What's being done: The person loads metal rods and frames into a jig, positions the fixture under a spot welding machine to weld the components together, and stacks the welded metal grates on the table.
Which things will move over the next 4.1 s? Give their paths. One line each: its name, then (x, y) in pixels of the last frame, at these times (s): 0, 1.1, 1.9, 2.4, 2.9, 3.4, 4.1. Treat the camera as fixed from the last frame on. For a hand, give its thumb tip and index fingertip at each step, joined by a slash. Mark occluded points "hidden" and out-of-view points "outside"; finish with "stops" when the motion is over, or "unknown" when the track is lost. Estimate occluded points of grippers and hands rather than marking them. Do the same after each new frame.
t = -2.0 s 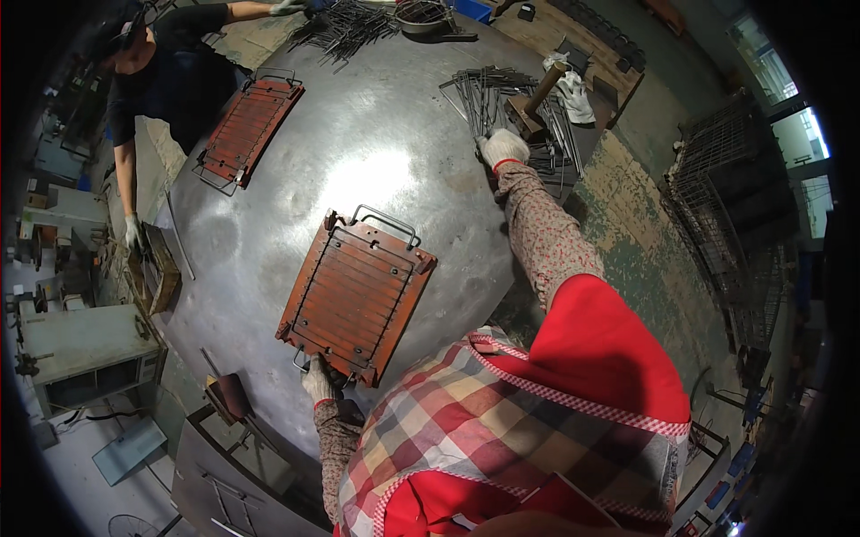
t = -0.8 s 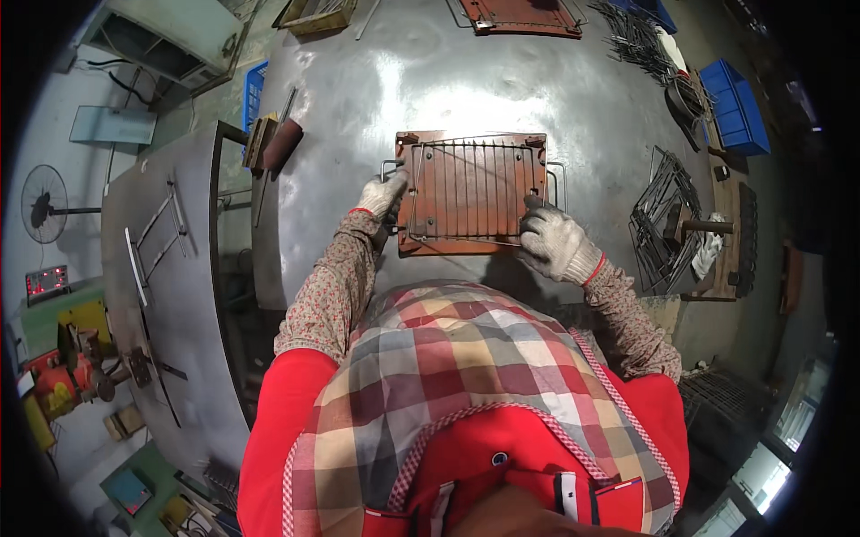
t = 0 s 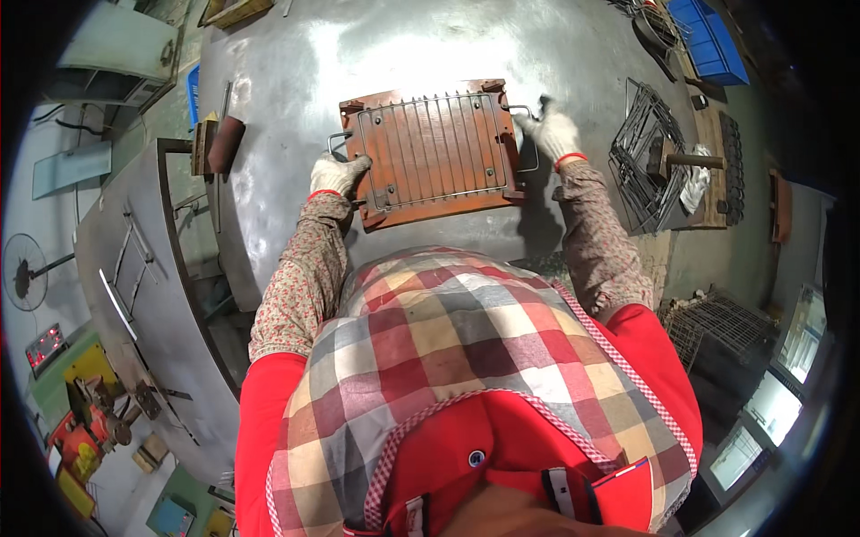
red-brown jig board with wire handles: (431, 153) (438, 121) (542, 51) (542, 51) (542, 51) (519, 55) (516, 54)
ladder-shaped metal bar frame: (128, 268) (128, 268) (141, 266) (323, 197) (407, 184) stops
thin bent wire frame: (433, 152) (437, 120) (543, 50) (543, 50) (543, 50) (514, 53) (512, 53)
left hand: (365, 162)/(340, 168) (286, 208)/(286, 214) (170, 254)/(168, 257) (313, 219)/(306, 202) (312, 187)/(292, 176) (312, 203)/(295, 187) (312, 206)/(295, 190)
right hand: (510, 120)/(540, 104) (363, 188)/(374, 181) (433, 114)/(441, 99) (338, 184)/(347, 187) (523, 97)/(527, 94) (557, 32)/(563, 23) (557, 14)/(572, 30)

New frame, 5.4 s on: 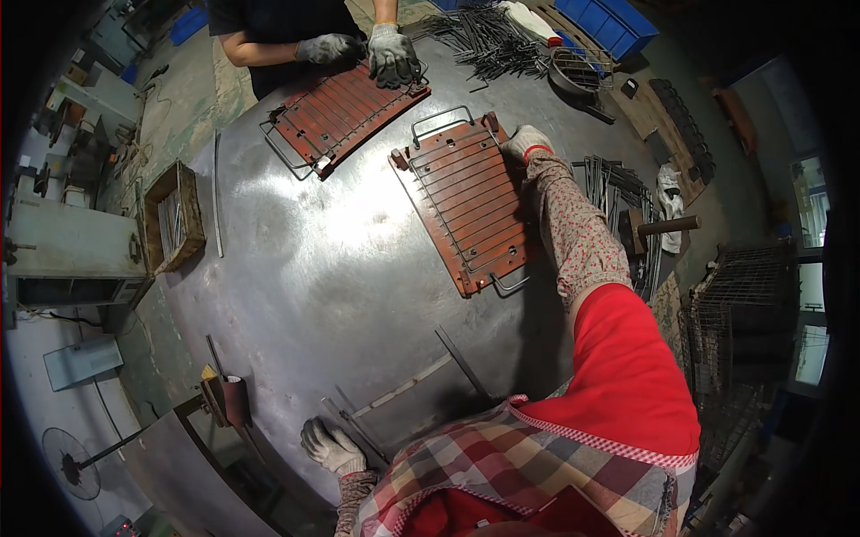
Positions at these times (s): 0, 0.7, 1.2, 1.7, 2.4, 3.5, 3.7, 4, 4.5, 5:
red-brown jig board with wire handles: (466, 204) (462, 205) (465, 205) (476, 201) (539, 430) stops
red-brown jig board with wire handles: (347, 115) (347, 115) (347, 115) (347, 115) (347, 115) (323, 325) (365, 365) (376, 372) (379, 355) (378, 342)
ladder-shaped metal bar frame: (410, 399) (410, 399) (410, 399) (410, 399) (409, 401) (402, 326) (362, 365) (374, 380) (372, 374) (370, 370)
thin bent wire frame: (462, 205) (460, 206) (465, 205) (482, 199) (471, 205) hidden hidden hidden hidden hidden
left hand: (336, 429)/(315, 420) (336, 430)/(315, 421) (336, 428)/(315, 420) (335, 431)/(315, 422) (345, 426)/(336, 422) (292, 387)/(306, 394) (299, 414)/(316, 417) (316, 419)/(322, 417) (331, 409)/(322, 413) (330, 410)/(326, 413)
right hand: (500, 146)/(519, 141) (489, 120)/(501, 125) (457, 157)/(467, 134) (421, 193)/(438, 156) (453, 369)/(465, 341) (473, 271)/(472, 248) (412, 298)/(411, 274) (412, 319)/(410, 296) (410, 315)/(420, 290) (423, 304)/(438, 268)

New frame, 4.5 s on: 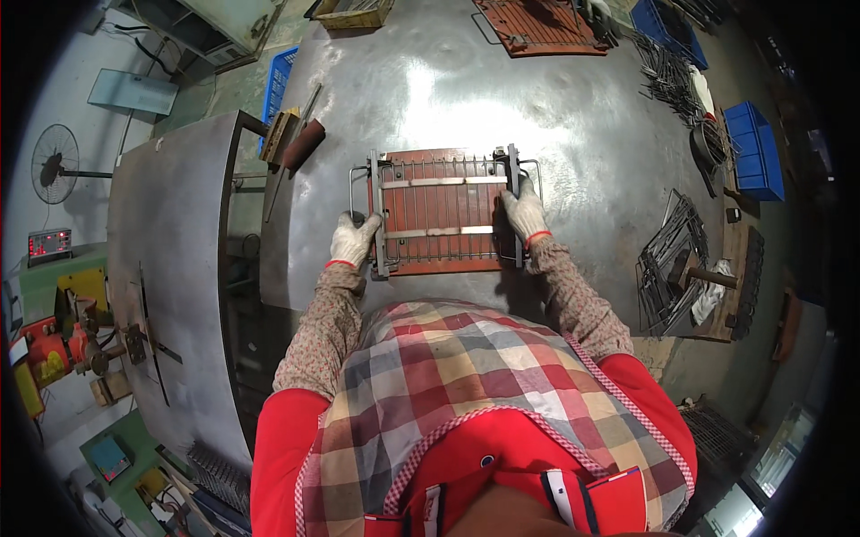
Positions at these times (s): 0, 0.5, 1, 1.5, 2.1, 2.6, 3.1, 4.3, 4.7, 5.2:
red-brown jig board with wire handles: (443, 212) (450, 203) (344, 233) (265, 366) (233, 353) (233, 342) (234, 369) (217, 377) (214, 387) (227, 377)
ladder-shaped metal bar frame: (445, 208) (449, 200) (320, 244) (249, 389) (214, 377) (211, 371) (215, 386) (207, 397) (207, 394) (217, 391)
welded wire grate: hidden hidden hidden hidden (237, 347) (237, 336) (239, 359) (222, 368) (222, 370) (235, 360)
left hand: (378, 216)/(359, 220) (381, 213)/(367, 220) (269, 292)/(262, 297) (249, 438)/(254, 436) (221, 427)/(232, 426) (217, 422)/(228, 423) (225, 433)/(235, 430) (265, 441)/(259, 420) (216, 435)/(218, 438) (229, 435)/(236, 437)
right hand: (505, 191)/(523, 183) (521, 192)/(547, 179) (405, 200)/(430, 165) (261, 305)/(265, 254) (203, 289)/(199, 245) (204, 276)/(201, 234) (207, 309)/(204, 265) (200, 332)/(178, 287) (198, 301)/(195, 269) (217, 306)/(221, 265)

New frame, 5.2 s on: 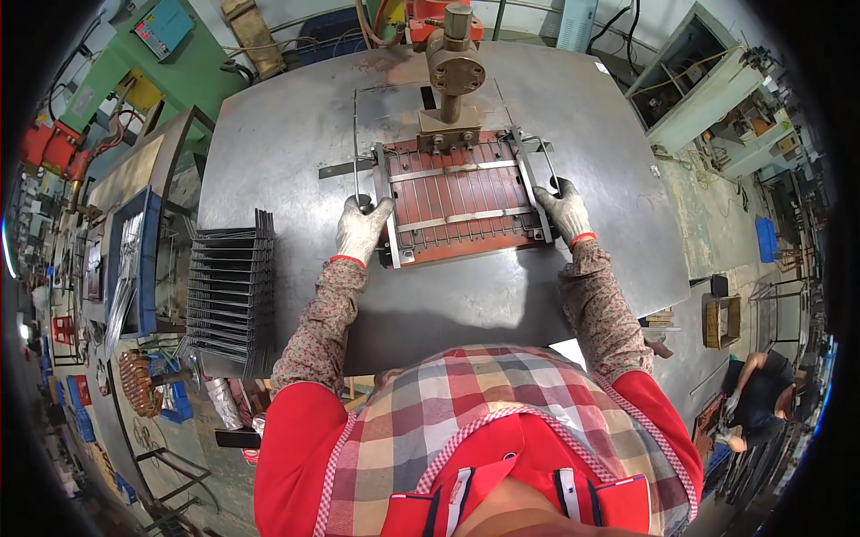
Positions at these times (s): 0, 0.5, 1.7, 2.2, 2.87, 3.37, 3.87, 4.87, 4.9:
red-brown jig board with wire handles: (460, 197) (482, 194) (431, 200) (449, 240) stops
ladder-shaped metal bar frame: (458, 193) (480, 190) (426, 196) (482, 227) (619, 231) stops
welded wire grate: (460, 197) (482, 195) (433, 199) (452, 234) (451, 231) (451, 233) (435, 250) (200, 316) (201, 312)
left hand: (389, 202)/(367, 205) (413, 197)/(391, 199) (352, 208)/(345, 214) (368, 200)/(347, 197) (377, 181)/(360, 180) (375, 170)/(364, 171) (412, 268)/(410, 253) (201, 335)/(207, 334) (202, 332)/(208, 335)
right hand: (536, 190)/(554, 184) (554, 182)/(571, 174) (506, 189)/(526, 165) (573, 226)/(577, 197) (660, 247)/(679, 238) (512, 186)/(531, 152) (516, 179)/(533, 152) (515, 180)/(526, 160) (517, 180)/(527, 160)

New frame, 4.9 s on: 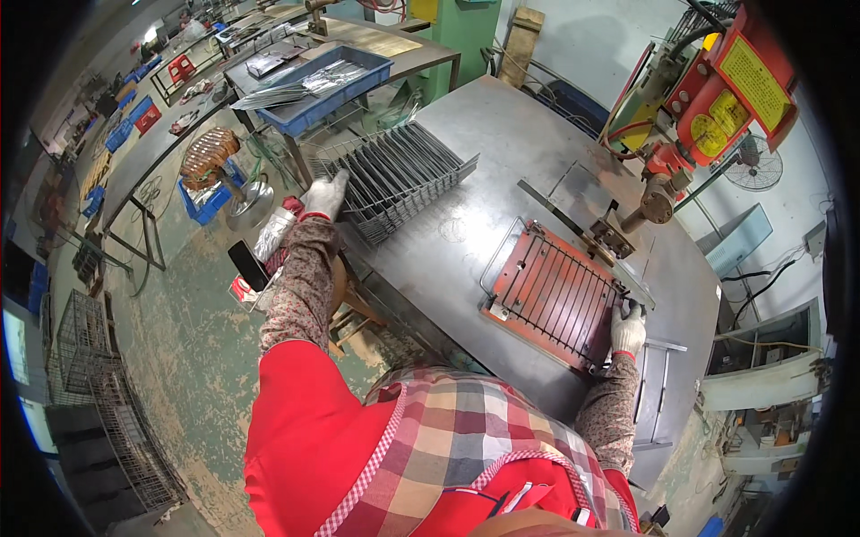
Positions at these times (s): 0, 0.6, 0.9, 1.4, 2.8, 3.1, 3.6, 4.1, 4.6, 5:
red-brown jig board with wire handles: (554, 298) (554, 298) (554, 298) (554, 298) (554, 298) (554, 298) (554, 298) (556, 305) (535, 327) (553, 362)
welded wire grate: (348, 164) (357, 170) (382, 173) (385, 178) (385, 172) (378, 175) (376, 171) hidden hidden hidden
left hand: (341, 173)/(334, 181) (342, 179)/(339, 194) (351, 183)/(340, 195) (350, 187)/(340, 195) (353, 185)/(342, 195) (347, 188)/(348, 198) (350, 175)/(352, 185) (396, 175)/(384, 181) (493, 269)/(487, 278) (539, 298)/(528, 305)
right hand: (619, 308)/(634, 302) (619, 307)/(635, 302) (619, 309)/(634, 304) (618, 310)/(635, 304) (618, 311)/(634, 304) (617, 311)/(634, 305) (617, 310)/(634, 305) (618, 319)/(631, 314) (584, 357)/(590, 359) (569, 401)/(575, 406)

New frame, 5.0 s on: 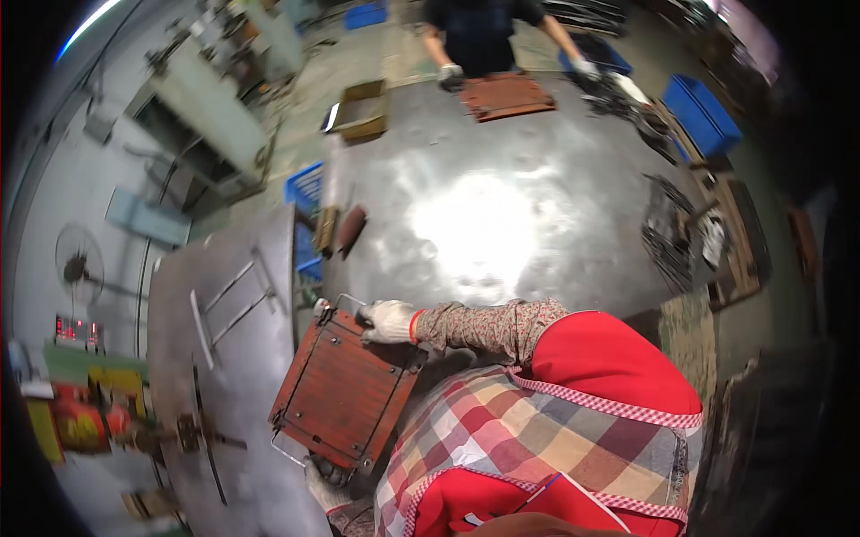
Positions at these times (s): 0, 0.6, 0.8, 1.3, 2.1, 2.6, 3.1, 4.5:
red-brown jig board with wire handles: (345, 391) (441, 260) (450, 265) (446, 274) (444, 275) (452, 273) (454, 281) (481, 289)
thin bent wire frame: hidden hidden hidden (633, 278) (641, 293) (656, 308) (621, 205) (476, 287)
left hand: (306, 457)/(320, 461) (365, 280)/(369, 289) (381, 283)/(384, 292) (379, 295)/(385, 303) (378, 298)/(378, 306) (382, 293)/(387, 301) (392, 312)/(387, 308) (425, 297)/(403, 306)
right hand: (366, 336)/(368, 317) (573, 255)/(575, 252) (647, 281)/(654, 289) (669, 281)/(675, 290) (681, 302)/(682, 306) (702, 295)/(703, 296) (699, 251)/(699, 245) (524, 215)/(530, 211)

